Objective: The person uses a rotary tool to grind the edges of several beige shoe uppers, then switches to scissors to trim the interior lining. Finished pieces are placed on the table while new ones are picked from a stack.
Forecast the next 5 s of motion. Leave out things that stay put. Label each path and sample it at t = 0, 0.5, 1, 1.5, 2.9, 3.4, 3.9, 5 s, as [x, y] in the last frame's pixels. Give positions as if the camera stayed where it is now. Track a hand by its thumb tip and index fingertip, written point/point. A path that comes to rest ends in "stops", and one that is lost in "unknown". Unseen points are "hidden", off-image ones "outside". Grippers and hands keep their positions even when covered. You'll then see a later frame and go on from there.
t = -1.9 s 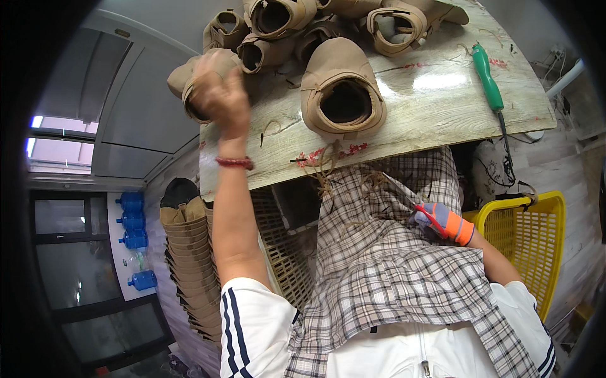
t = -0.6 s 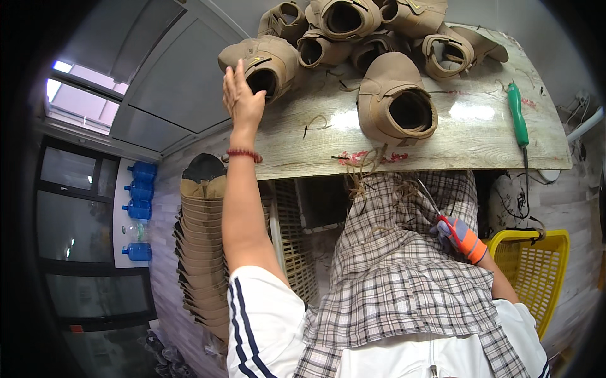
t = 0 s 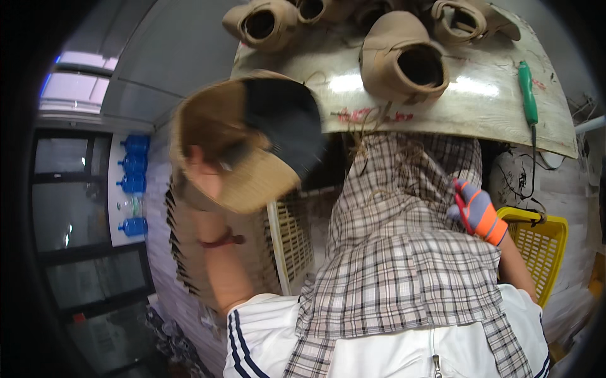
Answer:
red-handled scissors: [457, 197] [415, 178] [420, 175] [419, 175] [406, 185] [404, 177] [407, 175] [413, 213]
beige shoe upper: [246, 142] [367, 189] [370, 188] [370, 188] [369, 184] [369, 185] [369, 183] [370, 197]
left hand: [200, 146]/[201, 128] [329, 179]/[338, 168] [333, 180]/[342, 171] [334, 179]/[343, 171] [324, 176]/[335, 166] [336, 176]/[337, 164] [333, 177]/[337, 168] [339, 225]/[336, 212]
right hand: [447, 210]/[453, 187] [427, 184]/[427, 167] [433, 181]/[432, 165] [429, 180]/[430, 167] [417, 188]/[425, 178] [418, 186]/[421, 168] [418, 183]/[424, 169] [427, 222]/[428, 206]

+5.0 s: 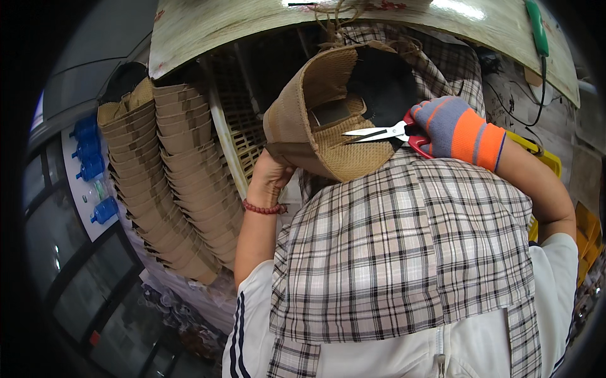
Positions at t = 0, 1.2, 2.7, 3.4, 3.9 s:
red-handled scissors: [398, 130] [358, 120] [373, 113] [357, 90] [380, 110]
left hand: [302, 152]/[295, 136] [307, 145]/[306, 136] [298, 139]/[300, 125] [275, 99]/[279, 87] [289, 97]/[290, 82]
right hand: [417, 142]/[416, 121] [381, 117]/[377, 103] [399, 134]/[405, 117] [341, 95]/[399, 120] [382, 121]/[420, 137]

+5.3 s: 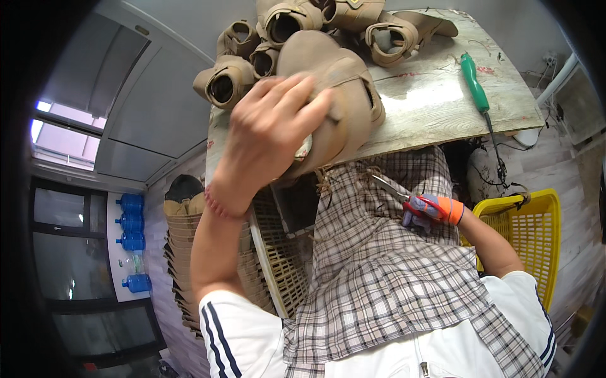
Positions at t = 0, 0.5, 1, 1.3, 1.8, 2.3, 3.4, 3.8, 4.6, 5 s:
red-handled scissors: [407, 198] [409, 197] [408, 194] [411, 195] [415, 178] [366, 210] [370, 204] [373, 231] [374, 227] [356, 232]
beige shoe upper: [327, 109] [359, 95] [347, 92] [347, 92] [347, 92] [347, 92] [347, 92] hidden hidden hidden
beige shoe upper: [225, 81] [225, 81] [219, 85] [219, 85] [288, 219] [332, 228] [332, 228] [328, 233] [330, 241] [331, 238]
left hand: [311, 112]/[321, 95] [361, 70]/[370, 65] [206, 90]/[200, 74] [191, 81]/[195, 73] [250, 220]/[248, 207] [310, 231]/[308, 219] [302, 233]/[302, 224] [304, 254]/[309, 246] [314, 262]/[309, 251] [313, 264]/[314, 257]
right hand: [412, 200]/[407, 225] [417, 195]/[408, 222] [418, 194]/[408, 221] [419, 194]/[411, 220] [411, 196]/[408, 180] [382, 211]/[376, 198] [382, 206]/[380, 192] [385, 236]/[382, 220] [384, 231]/[382, 218] [369, 233]/[364, 220]

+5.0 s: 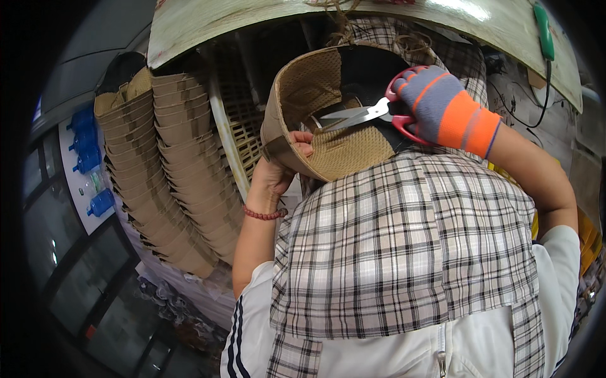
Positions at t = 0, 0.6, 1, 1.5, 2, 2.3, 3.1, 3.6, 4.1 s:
red-handled scissors: [380, 110] [368, 106] [401, 106] [390, 114] [371, 120] [366, 121] [357, 123] [376, 101] [352, 93]
left hand: [309, 147]/[307, 135] [310, 148]/[311, 136] [315, 154]/[314, 136] [313, 153]/[312, 135] [314, 153]/[316, 135] [312, 153]/[316, 135] [312, 151]/[315, 134] [278, 108]/[282, 95] [278, 100]/[287, 91]
right hand: [397, 114]/[394, 96] [387, 111]/[388, 92] [417, 125]/[418, 89] [411, 128]/[419, 106] [390, 142]/[403, 110] [383, 151]/[397, 111] [380, 141]/[392, 118] [382, 103]/[427, 126] [357, 102]/[399, 119]

